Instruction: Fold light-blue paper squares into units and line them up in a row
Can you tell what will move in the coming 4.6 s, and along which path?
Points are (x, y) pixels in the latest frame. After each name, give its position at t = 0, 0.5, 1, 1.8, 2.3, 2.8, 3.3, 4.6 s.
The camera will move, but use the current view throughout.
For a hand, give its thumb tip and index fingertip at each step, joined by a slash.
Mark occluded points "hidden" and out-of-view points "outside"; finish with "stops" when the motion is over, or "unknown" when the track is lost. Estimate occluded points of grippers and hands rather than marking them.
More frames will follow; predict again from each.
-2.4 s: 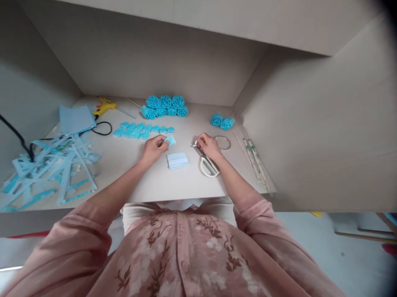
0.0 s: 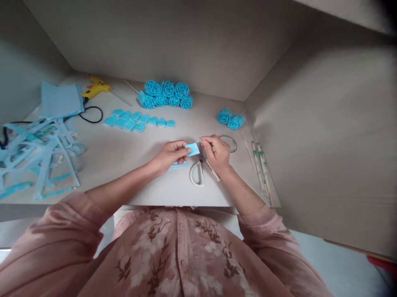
light-blue folded paper piece: (192, 149) (192, 153) (192, 153) (188, 148) (190, 149) (191, 146) (193, 146) (184, 136)
left hand: (194, 150)/(187, 154) (193, 153)/(187, 157) (192, 152)/(186, 155) (191, 148)/(187, 151) (192, 150)/(187, 153) (194, 148)/(189, 151) (192, 149)/(186, 153) (186, 138)/(183, 144)
right hand: (204, 141)/(199, 141) (199, 147)/(194, 145) (196, 147)/(191, 146) (193, 149)/(189, 149) (195, 155)/(189, 142) (195, 150)/(191, 136) (194, 148)/(191, 136) (197, 145)/(196, 146)

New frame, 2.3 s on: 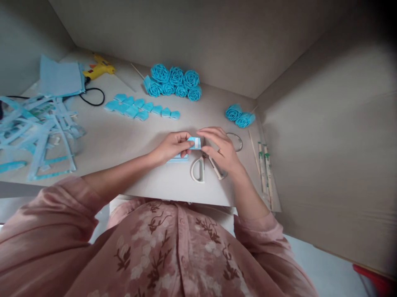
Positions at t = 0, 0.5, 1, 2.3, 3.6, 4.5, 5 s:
light-blue folded paper piece: (194, 143) (196, 140) (198, 140) (189, 128) (195, 140) (192, 138) (196, 139)
left hand: (197, 145)/(191, 147) (200, 143)/(193, 145) (197, 143)/(190, 147) (192, 130)/(187, 137) (196, 142)/(191, 149) (195, 138)/(193, 143) (198, 140)/(192, 148)
right hand: (199, 149)/(194, 136) (199, 144)/(197, 129) (198, 143)/(197, 129) (202, 140)/(200, 141) (204, 139)/(199, 138) (199, 144)/(193, 139) (198, 141)/(199, 124)

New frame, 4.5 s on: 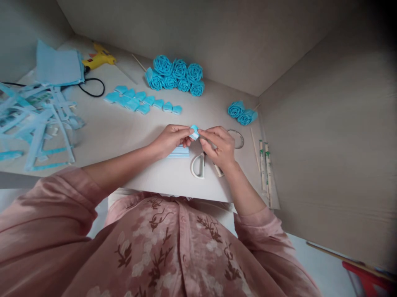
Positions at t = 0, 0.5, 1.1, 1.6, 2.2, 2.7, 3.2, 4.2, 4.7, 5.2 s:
light-blue folded paper piece: (194, 133) (199, 133) (199, 134) (202, 133) (158, 116) (157, 116) (155, 115) (154, 111) stops
left hand: (197, 132)/(195, 138) (201, 134)/(194, 143) (198, 138)/(192, 141) (195, 133)/(192, 135) (155, 117)/(152, 121) (144, 113)/(146, 115) (153, 120)/(154, 118) (171, 116)/(171, 119) (183, 142)/(186, 144) (183, 137)/(187, 137)
right hand: (201, 139)/(195, 134) (201, 136)/(202, 119) (204, 133)/(203, 120) (210, 128)/(208, 120) (209, 127)/(207, 122) (210, 126)/(208, 122) (209, 127)/(206, 123) (193, 141)/(190, 142) (182, 157)/(181, 156) (233, 146)/(230, 142)

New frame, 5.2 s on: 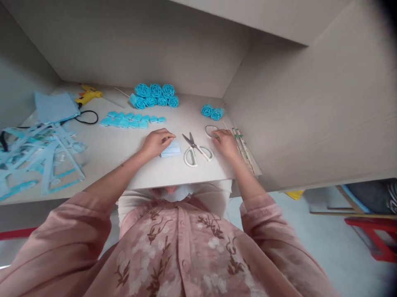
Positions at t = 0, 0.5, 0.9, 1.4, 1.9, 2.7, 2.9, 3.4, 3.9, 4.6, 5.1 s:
white-handled scissors: (195, 148) (195, 148) (193, 148) (203, 145) (186, 136) (178, 130) (179, 132) (181, 130) (180, 133) stops
thin roll of white tape: (212, 131) (189, 125) (169, 118) (164, 116) (166, 116) (170, 116) (171, 117) (175, 120) (174, 121) (163, 114) (169, 117)
left hand: (172, 138)/(175, 139) (184, 132)/(185, 135) (165, 119)/(167, 125) (155, 109)/(163, 125) (159, 112)/(168, 127) (168, 123)/(171, 135) (171, 128)/(171, 139) (171, 130)/(173, 138) (169, 131)/(169, 136) (158, 113)/(162, 128) (164, 120)/(167, 134)
right hand: (213, 137)/(210, 136) (202, 130)/(199, 129) (194, 156)/(196, 146) (205, 154)/(204, 144) (189, 137)/(177, 144) (183, 131)/(170, 139) (186, 132)/(172, 141) (189, 129)/(174, 139) (186, 134)/(173, 142) stops

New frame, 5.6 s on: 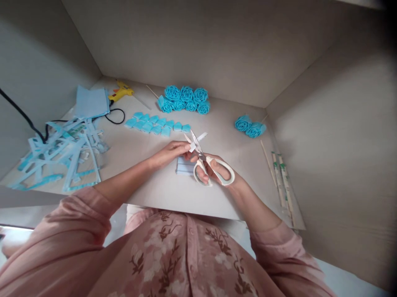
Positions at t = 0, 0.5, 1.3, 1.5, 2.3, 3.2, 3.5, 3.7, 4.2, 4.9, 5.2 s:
white-handled scissors: (204, 160) (209, 158) (200, 166) (199, 167) (203, 163) (207, 159) (206, 161) (204, 161) (205, 160) (189, 175) (203, 163)
thin roll of white tape: (198, 139) (200, 138) (197, 141) (195, 138) (191, 136) (198, 138) (200, 138) (199, 137) (196, 136) (195, 137) (190, 133)
left hand: (192, 146)/(191, 155) (190, 145)/(195, 151) (194, 145)/(192, 151) (190, 141)/(189, 148) (182, 132)/(185, 149) (189, 142)/(189, 152) (187, 140)/(190, 150) (185, 139)/(192, 149) (191, 143)/(190, 148) (190, 140)/(191, 148) (184, 132)/(177, 147)
right hand: (212, 160)/(192, 162) (217, 156)/(196, 160) (201, 172)/(187, 168) (208, 178)/(187, 171) (211, 164)/(191, 167) (211, 159)/(194, 163) (210, 159)/(192, 163) (210, 160)/(193, 164) (208, 159)/(191, 161) (189, 188)/(180, 174) (209, 165)/(190, 167)

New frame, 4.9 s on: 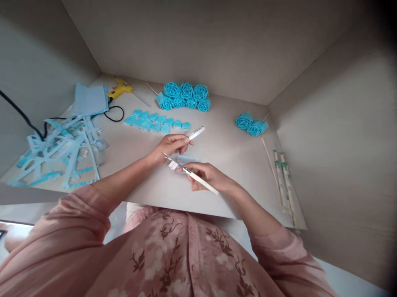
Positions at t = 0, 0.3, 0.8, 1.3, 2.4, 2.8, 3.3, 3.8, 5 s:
white-handled scissors: (189, 173) (203, 161) (203, 162) (203, 162) (199, 162) (200, 161) (205, 161) (211, 156) (272, 157)
thin roll of white tape: (195, 134) (189, 131) (190, 135) (193, 137) (196, 141) (199, 143) (201, 141) (203, 137) (230, 147)
left hand: (190, 138)/(191, 146) (184, 130)/(177, 145) (184, 128)/(184, 149) (185, 135)/(185, 153) (193, 151)/(200, 154) (194, 156)/(203, 154) (193, 155)/(199, 155) (193, 147)/(192, 152) (225, 146)/(232, 136)
right hand: (188, 187)/(180, 172) (209, 163)/(190, 165) (209, 164)/(192, 168) (209, 162)/(191, 166) (208, 162)/(186, 165) (210, 162)/(188, 165) (217, 158)/(191, 165) (222, 151)/(196, 157) (276, 157)/(255, 147)

